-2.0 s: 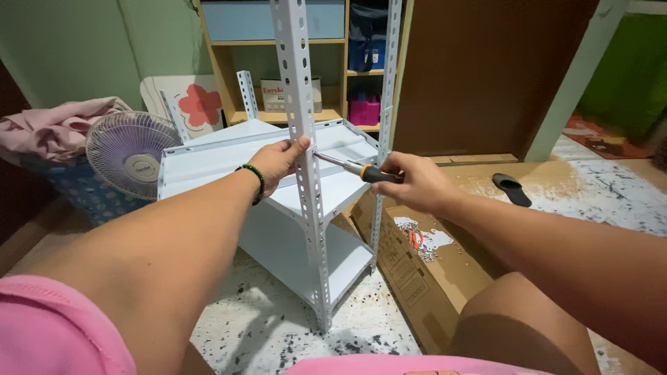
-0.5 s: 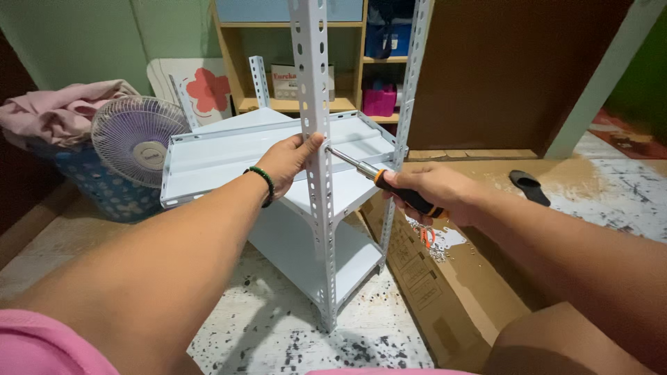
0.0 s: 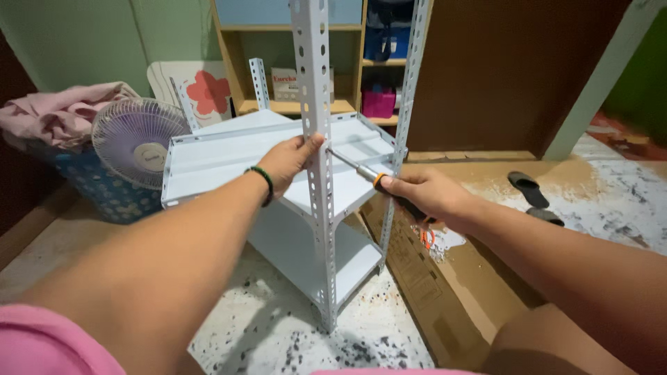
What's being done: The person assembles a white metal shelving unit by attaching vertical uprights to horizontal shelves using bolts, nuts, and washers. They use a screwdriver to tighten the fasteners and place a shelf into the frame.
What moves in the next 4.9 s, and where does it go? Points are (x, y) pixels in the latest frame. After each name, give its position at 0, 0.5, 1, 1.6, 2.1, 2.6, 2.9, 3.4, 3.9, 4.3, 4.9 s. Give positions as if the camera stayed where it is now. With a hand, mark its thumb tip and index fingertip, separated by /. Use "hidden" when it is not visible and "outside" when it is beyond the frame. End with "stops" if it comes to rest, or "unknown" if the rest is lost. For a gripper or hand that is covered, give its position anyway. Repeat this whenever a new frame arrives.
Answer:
black and orange screwdriver: (381, 181) (377, 217) (373, 215) (374, 213) (372, 222) (367, 222) (368, 224) (399, 214) (328, 221) (354, 215) (430, 187)
white metal shelving frame: (311, 203) (309, 200) (307, 198) (305, 197) (305, 196) (305, 199) (306, 199) (304, 198) (293, 204) (303, 198) (304, 198)
left hand: (320, 134)/(326, 146) (319, 160)/(316, 184) (317, 163)/(319, 189) (312, 164)/(319, 187) (312, 164)/(318, 183) (311, 167)/(315, 189) (310, 166)/(317, 187) (273, 189)/(284, 205) (265, 201)/(268, 202) (290, 197)/(295, 198) (326, 263)/(314, 261)
right hand: (386, 181)/(388, 203) (380, 225)/(388, 222) (376, 223)/(386, 227) (377, 222)/(390, 229) (372, 218)/(381, 229) (369, 223)/(374, 239) (368, 219)/(373, 239) (387, 222)/(387, 227) (307, 241)/(327, 209) (333, 229)/(346, 216) (410, 196)/(417, 189)

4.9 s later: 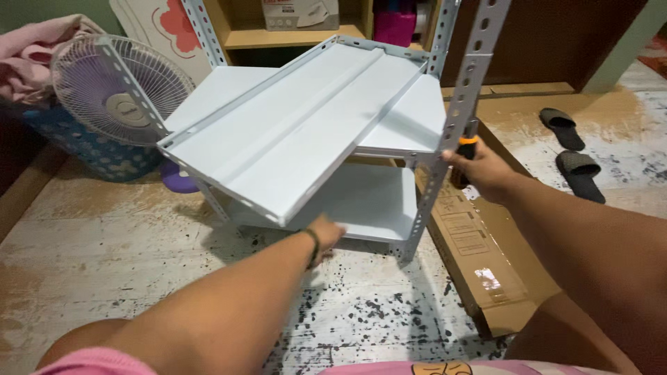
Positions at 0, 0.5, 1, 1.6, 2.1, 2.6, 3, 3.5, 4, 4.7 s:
black and orange screwdriver: (468, 143) (388, 148) (355, 87) (337, 76) (365, 91) (382, 92) (343, 113) (298, 96) stops
white metal shelving frame: (318, 156) (313, 151) (325, 138) (330, 137) (321, 145) (322, 157) (341, 161) (337, 159) (316, 167) (309, 175)
loose white metal shelf panel: (307, 123) (307, 123) (307, 123) (307, 123) (307, 123) (307, 123) (307, 123) (307, 123) (288, 122) (226, 87)
left hand: (344, 227)/(331, 223) (176, 137)/(206, 129) (195, 104)/(159, 97) (182, 84)/(161, 73) (204, 108)/(196, 109) (164, 114)/(213, 133) (207, 140)/(223, 141) (227, 147)/(246, 151) (213, 152)/(234, 162) (207, 160)/(231, 177)
right hand: (445, 154)/(450, 144) (403, 173)/(418, 162) (376, 145)/(376, 147) (376, 146)/(380, 146) (411, 132)/(411, 136) (432, 125)/(440, 128) (399, 144)/(412, 126) (427, 149)/(431, 136) (381, 81)/(375, 62) (317, 170)/(309, 173)

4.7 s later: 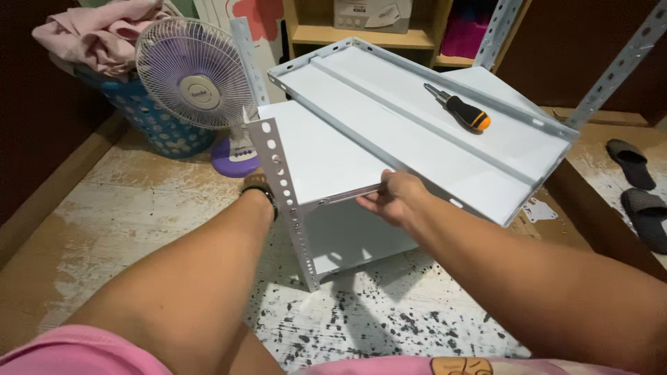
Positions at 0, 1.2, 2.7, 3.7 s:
white metal shelving frame: (370, 175) (377, 167) (375, 166) (363, 162)
left hand: (278, 149)/(296, 167) (363, 153)/(366, 166) (372, 197)/(341, 150) (374, 205)/(341, 158)
right hand: (385, 173)/(376, 174) (443, 164)/(435, 173) (426, 196)/(427, 196) (423, 184)/(423, 185)

